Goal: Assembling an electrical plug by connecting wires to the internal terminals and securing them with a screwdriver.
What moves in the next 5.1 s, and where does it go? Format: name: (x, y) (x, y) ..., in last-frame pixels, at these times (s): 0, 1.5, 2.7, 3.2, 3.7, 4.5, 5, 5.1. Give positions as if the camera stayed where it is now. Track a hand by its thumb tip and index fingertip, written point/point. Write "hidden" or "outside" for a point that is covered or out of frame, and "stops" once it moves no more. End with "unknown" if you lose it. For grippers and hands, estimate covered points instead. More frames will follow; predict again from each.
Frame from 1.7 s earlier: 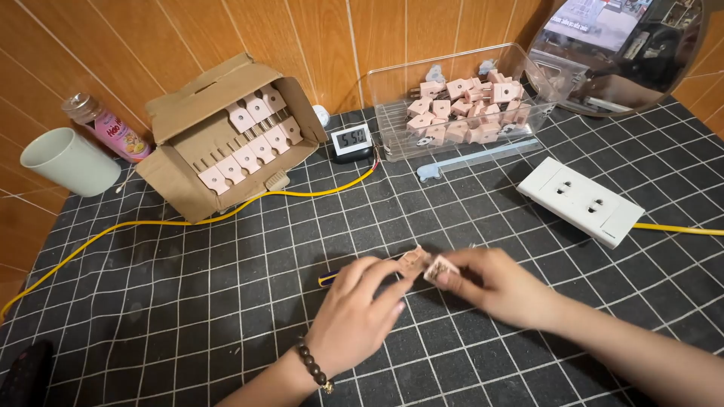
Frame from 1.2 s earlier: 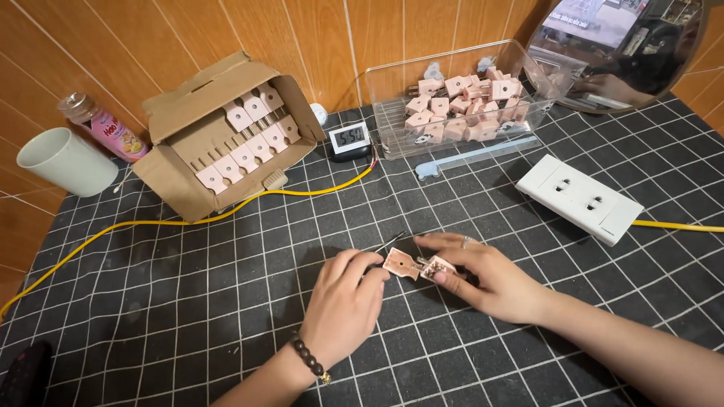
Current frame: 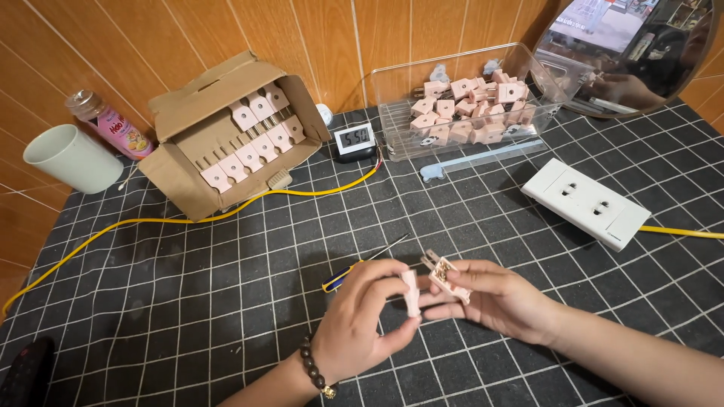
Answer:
yellow and blue screwdriver: (338, 280) (338, 280) (338, 280) (338, 280) (338, 280) (338, 280) (338, 280) (366, 266)
pink plug body with prongs: (447, 279) (431, 292) (439, 266) (431, 269) (425, 310) (419, 305) (434, 271) (452, 242)
pink plug cover half: (411, 293) (426, 296) hidden hidden hidden hidden hidden hidden
left hand: (416, 312)/(408, 289) (418, 306)/(425, 278) (405, 304)/(413, 295) (410, 301)/(398, 302) (429, 326)/(431, 322) (421, 311)/(413, 256) (380, 272)/(374, 231) (358, 275)/(364, 227)
right hand: (448, 275)/(427, 290) (433, 301)/(404, 290) (438, 281)/(428, 276) (433, 292)/(417, 279) (423, 338)/(404, 331) (424, 332)/(404, 321) (438, 296)/(420, 277) (453, 263)/(437, 246)

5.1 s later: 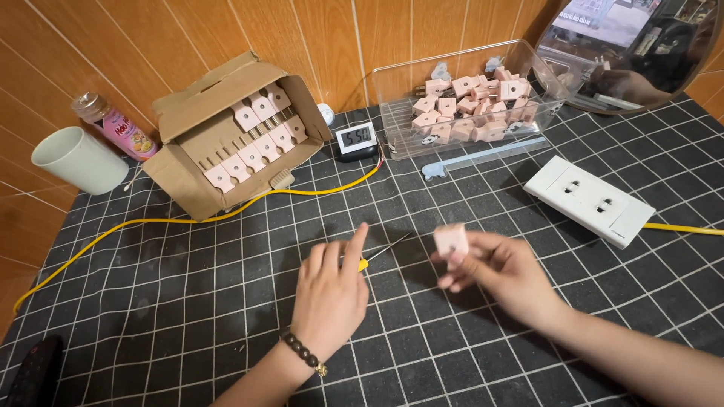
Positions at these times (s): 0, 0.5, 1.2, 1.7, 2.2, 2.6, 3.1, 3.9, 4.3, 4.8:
yellow and blue screwdriver: (363, 265) (381, 265) (396, 284) (398, 280) (393, 284) (402, 295) (388, 284) (392, 285) (390, 278) (385, 278)
pink plug body with prongs: (451, 241) (464, 221) (456, 233) (449, 243) (447, 245) (445, 248) (444, 247) (443, 243) stops
left hand: (358, 274)/(364, 227) (380, 280)/(380, 260) (395, 294)/(394, 279) (399, 294)/(400, 275) (400, 296)/(399, 282) (407, 304)/(406, 300) (392, 294)/(382, 279) (394, 294)/(395, 298) (391, 287)/(391, 268) (387, 290)/(381, 277)
right hand: (453, 261)/(437, 244) (461, 241)/(448, 222) (452, 257)/(445, 232) (446, 265)/(440, 242) (444, 265)/(439, 247) (442, 266)/(436, 249) (442, 266)/(435, 246) (446, 261)/(435, 238) (448, 264)/(436, 236) (449, 260)/(437, 245)

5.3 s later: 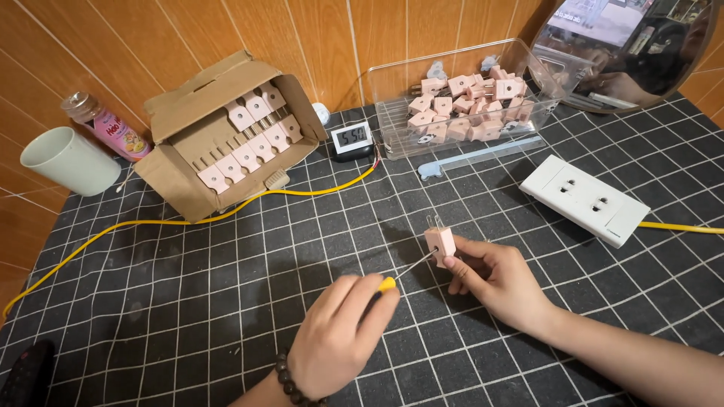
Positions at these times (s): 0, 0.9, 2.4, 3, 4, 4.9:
yellow and blue screwdriver: (387, 285) (386, 288) (395, 300) (398, 288) (385, 289) (383, 289)
pink plug body with prongs: (441, 244) (450, 238) (444, 248) (434, 259) (452, 226) (444, 237)
left hand: (386, 291)/(390, 293) (387, 290)/(405, 291) (391, 299)/(425, 309) (394, 303)/(395, 276) (382, 296)/(403, 302) (386, 306)/(376, 288)
right hand: (446, 265)/(433, 241) (459, 266)/(451, 231) (456, 277)/(455, 239) (441, 268)/(431, 285) (466, 245)/(445, 222) (452, 261)/(439, 231)

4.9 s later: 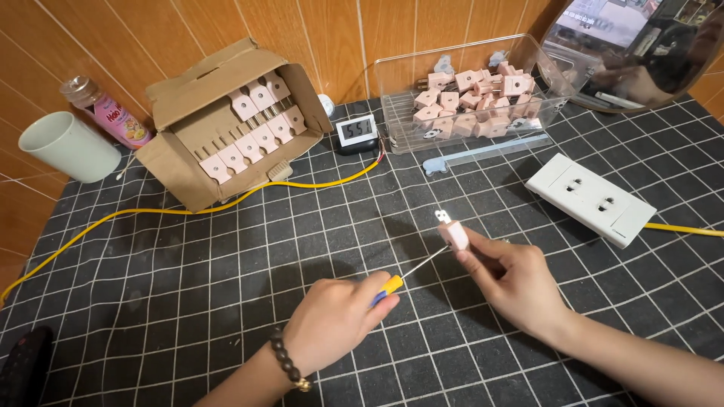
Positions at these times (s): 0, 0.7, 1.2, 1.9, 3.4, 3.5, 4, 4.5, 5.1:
yellow and blue screwdriver: (391, 285) (380, 268) stops
pink plug body with prongs: (454, 234) (459, 229) (439, 302) (389, 242) (233, 115) stops
pink two-prong plug: (428, 113) (428, 113) (428, 113) (428, 113) (428, 113) (428, 113) (456, 102) (454, 103) (457, 214)
left hand: (394, 302)/(384, 283) (381, 276)/(382, 268) (430, 327)/(425, 281) (389, 254)/(392, 233) (271, 147)/(280, 133) (323, 122)/(320, 136) (470, 92)/(432, 126) (472, 89)/(429, 124) (453, 224)/(449, 200)
right hand: (461, 258)/(449, 228) (466, 249)/(464, 227) (436, 317)/(429, 301) (443, 303)/(429, 278) (437, 298)/(429, 296) (438, 299)/(430, 297) (438, 299)/(431, 295) (437, 299)/(430, 295) (463, 239)/(438, 233)

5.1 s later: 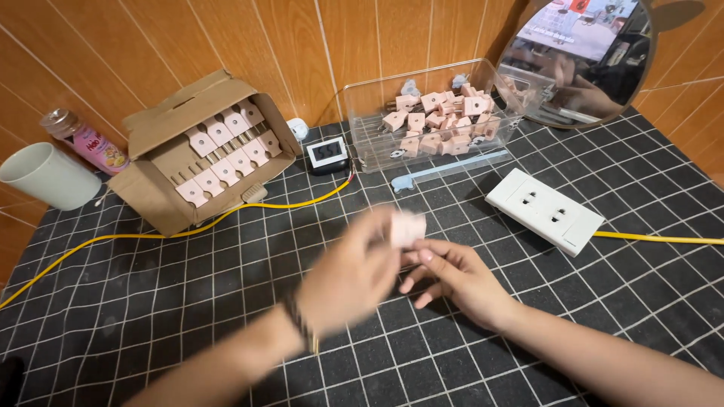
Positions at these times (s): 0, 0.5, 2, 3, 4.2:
pink two-prong plug: (406, 230) (436, 229) (414, 243) (420, 248) (416, 250)
left hand: (398, 239)/(395, 217) (342, 303)/(367, 274) (348, 286)/(348, 270) (327, 272)/(353, 277) (342, 284)/(347, 262)
right hand: (416, 253)/(397, 248) (445, 229)/(419, 225) (425, 252)/(401, 230) (421, 274)/(415, 228) (414, 276)/(418, 222)

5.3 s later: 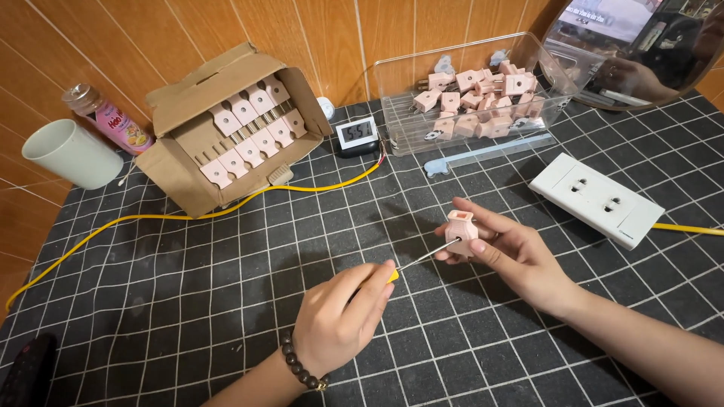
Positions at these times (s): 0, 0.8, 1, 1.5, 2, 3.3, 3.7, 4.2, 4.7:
yellow and blue screwdriver: (391, 276) (380, 264) (381, 274) (377, 262) (376, 263) (380, 268) stops
left hand: (389, 283)/(392, 264) (369, 266)/(382, 255) (391, 286)/(387, 257) (376, 271)/(379, 243) (378, 271)/(376, 248) (370, 266)/(383, 261) (370, 262)/(378, 258) (368, 262)/(380, 261) (367, 262)/(380, 266)
right hand: (473, 245)/(453, 200) (468, 264)/(457, 217) (466, 263)/(457, 218) (466, 258)/(457, 216) (462, 261)/(453, 222) (458, 263)/(453, 232) (458, 266)/(451, 231) (457, 263)/(449, 232) (454, 265)/(448, 240)

